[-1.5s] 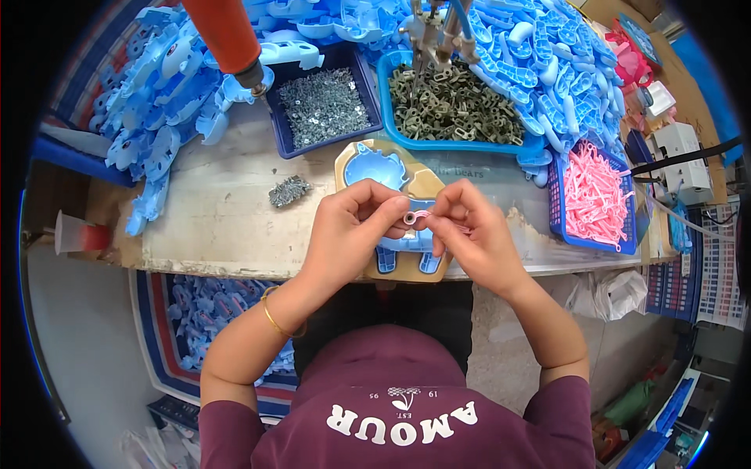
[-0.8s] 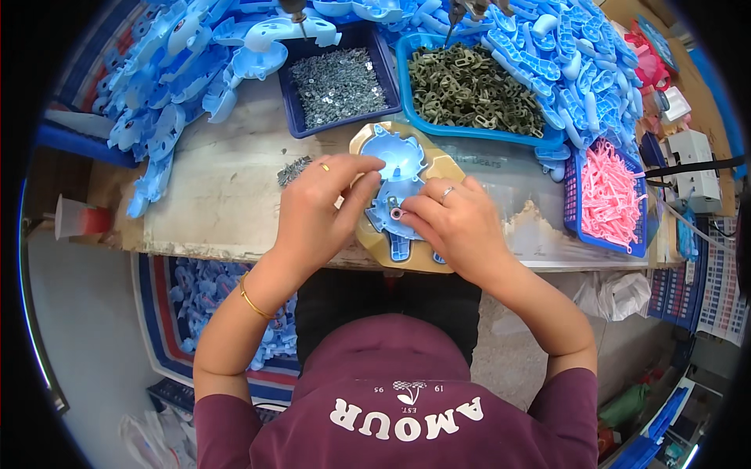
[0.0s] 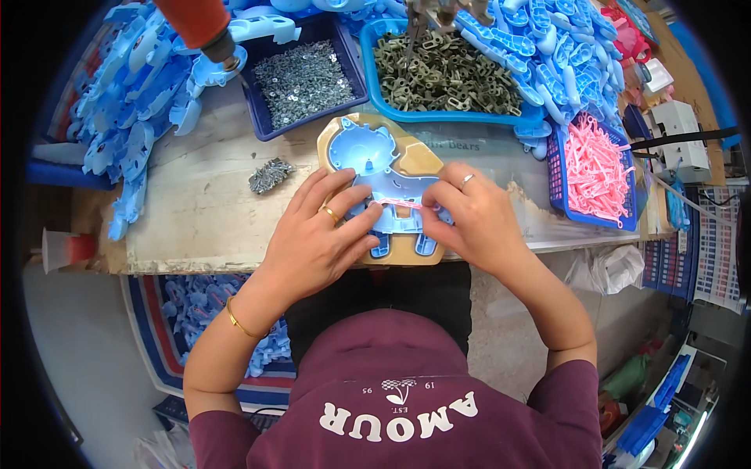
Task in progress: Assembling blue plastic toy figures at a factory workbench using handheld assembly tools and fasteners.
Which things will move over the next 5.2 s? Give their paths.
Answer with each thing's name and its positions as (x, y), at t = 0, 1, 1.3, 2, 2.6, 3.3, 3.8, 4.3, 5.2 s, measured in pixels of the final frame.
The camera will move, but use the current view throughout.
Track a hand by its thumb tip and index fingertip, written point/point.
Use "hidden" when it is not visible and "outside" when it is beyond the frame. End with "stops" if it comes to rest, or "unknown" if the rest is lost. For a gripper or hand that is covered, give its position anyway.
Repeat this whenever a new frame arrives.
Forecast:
orange electric screwdriver: (197, 21) outside outside outside (536, 64) (521, 79) outside stops
black and steel pneumatic screwdriver: (440, 14) (440, 14) (440, 14) (440, 14) (440, 14) (440, 14) (440, 14) outside (470, 72)
left hand: (371, 241)/(374, 212) (290, 106)/(285, 101) (304, 112)/(301, 106) (387, 172)/(378, 166) (417, 233)/(414, 202) (412, 232)/(411, 207) (371, 228)/(371, 204) (372, 245)/(379, 213) (378, 244)/(387, 216)

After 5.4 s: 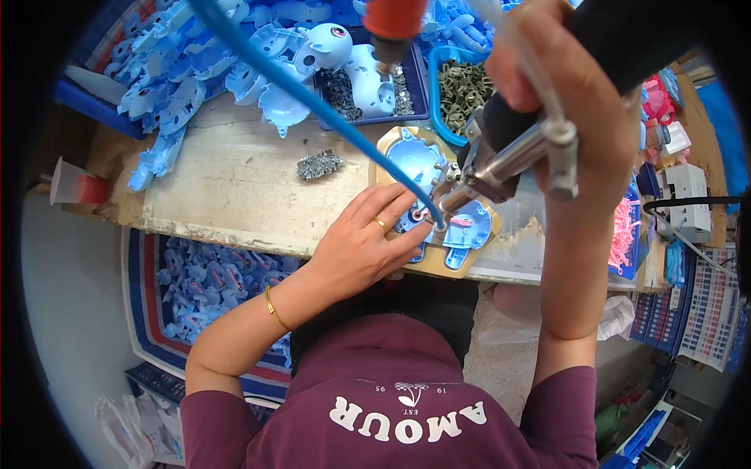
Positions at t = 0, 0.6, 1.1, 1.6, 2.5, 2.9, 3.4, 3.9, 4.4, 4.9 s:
black and steel pneumatic screwdriver: (522, 123) (617, 52) (580, 24) stops
blue toy body shell: (356, 68) (356, 68) (356, 68) (356, 68) (356, 68) (356, 68) (356, 68) (410, 96) (432, 196) (440, 200)
blue toy leg piece: hidden hidden hidden (497, 205) (466, 234) (459, 256) stops
blue toy leg piece: hidden hidden hidden hidden (528, 123) (419, 242) (417, 251) stops
left hand: (408, 253)/(420, 229) (406, 250)/(412, 235) (234, 302)/(227, 250) (447, 255)/(501, 229) (444, 292)/(465, 273) (387, 273)/(408, 265) (386, 132)/(385, 97) (430, 219)/(445, 188) (387, 234)/(404, 205) (438, 256)/(455, 199)

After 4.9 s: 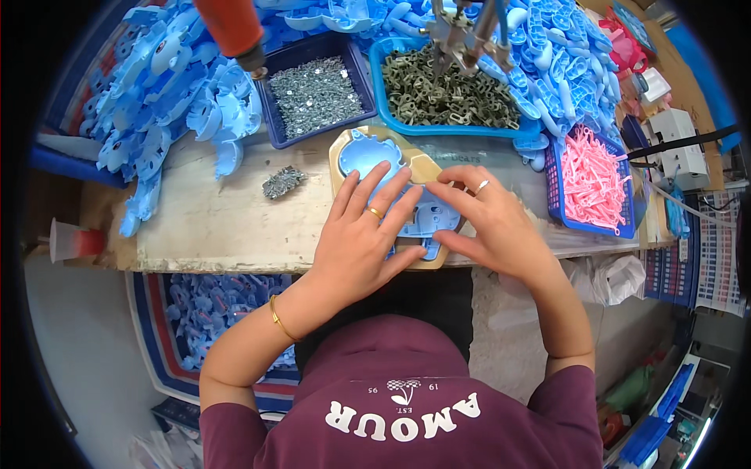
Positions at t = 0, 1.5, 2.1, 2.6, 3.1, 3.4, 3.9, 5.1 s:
blue toy body shell: (405, 193) (394, 185) (394, 185) (394, 185) (394, 185) (394, 185) (394, 185) (390, 194)
pink plastic link rod: hidden hidden hidden (485, 164) (423, 200) (419, 213) (388, 215) (410, 213)
olive slotted plastic link: hidden hidden (420, 197) (416, 194) (408, 202) (405, 210) (375, 206) hidden
left hand: (414, 249)/(418, 189) (436, 208)/(430, 177) (405, 178)/(414, 187) (407, 173)/(409, 192) (402, 182)/(409, 199) (401, 190)/(408, 201) (342, 173)/(348, 171) (379, 251)/(384, 221)
right hand: (442, 238)/(430, 188) (437, 184)/(439, 184) (595, 165)/(593, 157) (507, 164)/(497, 143) (436, 205)/(438, 184) (428, 221)/(424, 206) (391, 220)/(398, 212) (430, 220)/(434, 212)

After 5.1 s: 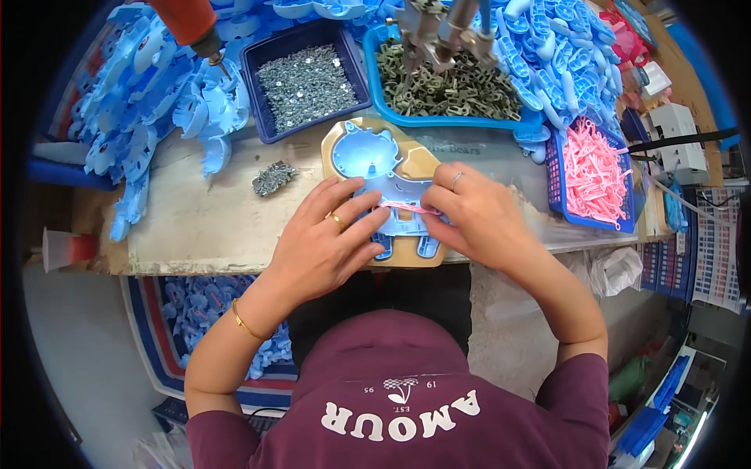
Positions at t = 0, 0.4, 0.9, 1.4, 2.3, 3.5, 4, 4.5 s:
orange electric screwdriver: (188, 20) (188, 20) outside outside (470, 4) (524, 86) (469, 42) outside
black and steel pneumatic screwdriver: (446, 29) (446, 29) (446, 29) (446, 29) (446, 29) (446, 29) (437, 6) outside
blue toy body shell: (387, 188) (387, 184) (396, 192) (396, 192) (396, 192) (399, 181) (402, 184) (397, 188)
left hand: (377, 247)/(381, 216) (374, 242)/(379, 209) (297, 137)/(299, 129) (301, 106)/(298, 104) (406, 181)/(390, 172) (411, 235)/(416, 208) (403, 233)/(405, 206) (365, 241)/(378, 214)

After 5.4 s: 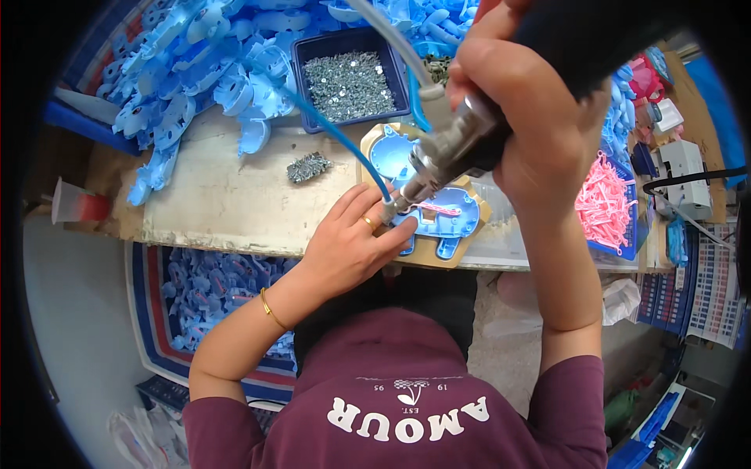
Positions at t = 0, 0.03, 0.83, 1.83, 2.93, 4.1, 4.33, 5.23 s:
black and steel pneumatic screwdriver: (493, 111) (498, 110) (478, 16) stops
blue toy body shell: (427, 197) (430, 195) (210, 289) hidden hidden hidden hidden hidden
blue toy body shell: (258, 94) (258, 94) (258, 94) (258, 94) (258, 94) (410, 185) (423, 193) (423, 190)
blue toy leg piece: hidden hidden hidden (436, 229) (447, 248) stops
blue toy leg piece: hidden hidden hidden (569, 143) (405, 228) (406, 242) stops
left hand: (398, 244)/(411, 224) (399, 243)/(410, 224) (203, 298)/(193, 263) (422, 260)/(447, 239) (349, 252)/(360, 241) (377, 227)/(382, 147) (415, 248)/(431, 178) (431, 239)/(445, 188)
right hand: (474, 32)/outside (482, 29)/outside (551, 104)/(563, 101) (575, 155)/(585, 145) (419, 214)/(401, 201) (447, 240)/(433, 209) (466, 242)/(465, 193) (470, 228)/(468, 194)

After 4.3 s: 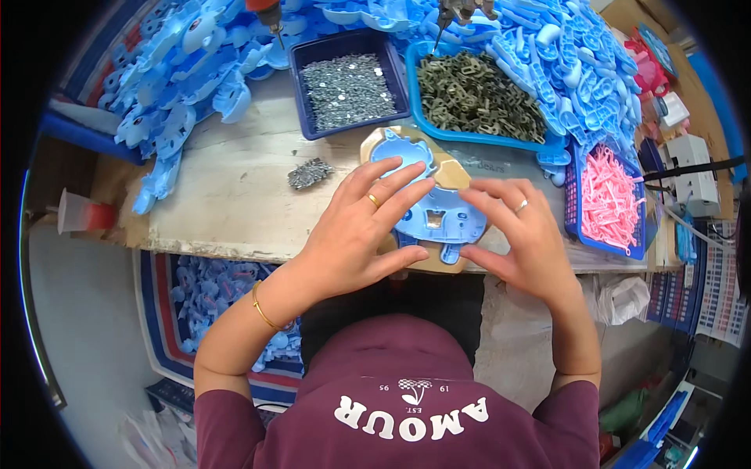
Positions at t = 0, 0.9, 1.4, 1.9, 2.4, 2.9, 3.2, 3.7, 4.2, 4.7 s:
pink plastic link rod: hidden hidden hidden hidden hidden (606, 153) (597, 142) (448, 210) (441, 212) (420, 215)
olive slotted plastic link: hidden hidden hidden (462, 208) (441, 201) (439, 207) (429, 207) (430, 210) (425, 212) (408, 206)
left hand: (418, 253)/(432, 182) (434, 243)/(447, 191) (436, 244)/(447, 193) (462, 188)/(474, 190) (437, 196)/(440, 192) (433, 190)/(436, 193) (423, 186)/(427, 191) (431, 191)/(431, 201) (424, 191)/(427, 202) (373, 174)/(381, 163)
right hand: (470, 246)/(467, 196) (474, 231)/(471, 196) (510, 105)/(510, 101) (474, 203)/(467, 199) (611, 204)/(608, 196) (609, 158)/(609, 155) (598, 151)/(596, 146) (459, 221)/(458, 204) (453, 218)/(455, 204) (425, 219)/(428, 208)

